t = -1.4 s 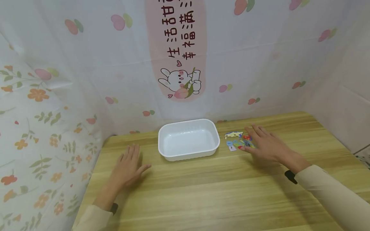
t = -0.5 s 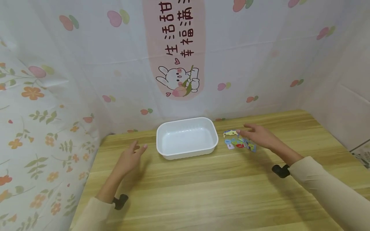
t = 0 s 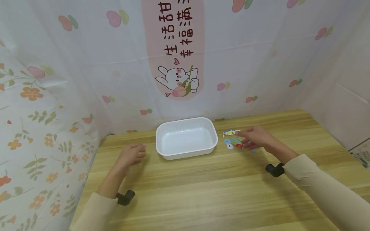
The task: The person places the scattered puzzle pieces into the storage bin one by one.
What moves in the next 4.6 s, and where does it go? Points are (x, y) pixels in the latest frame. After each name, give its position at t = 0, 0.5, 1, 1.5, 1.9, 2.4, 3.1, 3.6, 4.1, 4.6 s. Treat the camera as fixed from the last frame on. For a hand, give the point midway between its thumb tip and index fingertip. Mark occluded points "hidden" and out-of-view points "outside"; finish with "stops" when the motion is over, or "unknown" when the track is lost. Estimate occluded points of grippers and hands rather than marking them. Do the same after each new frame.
left hand: (146, 146) (150, 146) (154, 145) (156, 145) (157, 144) (159, 146) stops
right hand: (241, 135) (239, 140) (236, 143) (234, 146) (233, 148) stops

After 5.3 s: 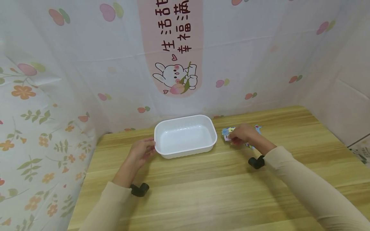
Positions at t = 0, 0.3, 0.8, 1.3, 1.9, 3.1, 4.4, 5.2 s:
light blue and white puzzle piece: (226, 135) (227, 130) (223, 125) (214, 122) (204, 121) (182, 129) (170, 136) (166, 136)
right hand: (231, 139) (232, 134) (227, 129) (220, 126) (208, 124) (186, 132) (173, 139) (171, 138)

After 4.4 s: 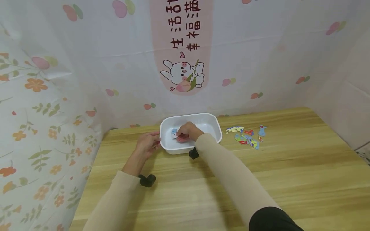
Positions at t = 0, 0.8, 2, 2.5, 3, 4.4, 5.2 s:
right hand: (178, 136) (175, 136) (180, 126) (190, 124) (204, 122) (242, 129) (246, 135)

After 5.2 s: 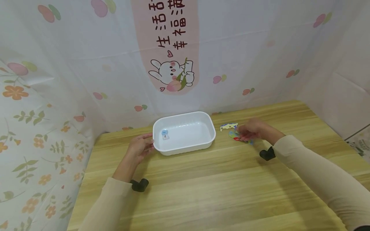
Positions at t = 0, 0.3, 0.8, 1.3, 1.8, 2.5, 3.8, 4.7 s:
green and red puzzle piece: (235, 136) (235, 136) (234, 137) (232, 137) (231, 136) (230, 136) (233, 137) (229, 121)
right hand: (240, 132) (240, 133) (237, 136) (239, 138) (240, 139) (241, 137) (240, 138) (233, 120)

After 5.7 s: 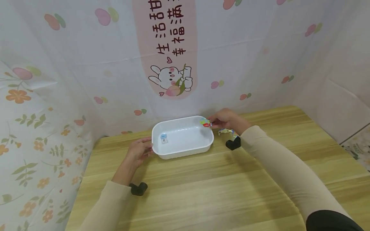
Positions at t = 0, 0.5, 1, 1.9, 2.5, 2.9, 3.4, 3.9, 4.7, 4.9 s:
green and red puzzle piece: (206, 123) (193, 127) (184, 131) (176, 136) (174, 137) stops
right hand: (210, 121) (198, 124) (188, 128) (180, 134) (179, 135) (177, 134) (176, 135) (176, 132) (186, 124) (189, 122)

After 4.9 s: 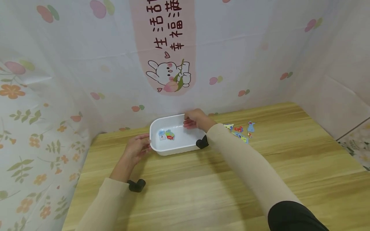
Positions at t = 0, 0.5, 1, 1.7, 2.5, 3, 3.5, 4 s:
right hand: (187, 119) (198, 114) (207, 111) (224, 111) (241, 118) (245, 128) (249, 133) (248, 137)

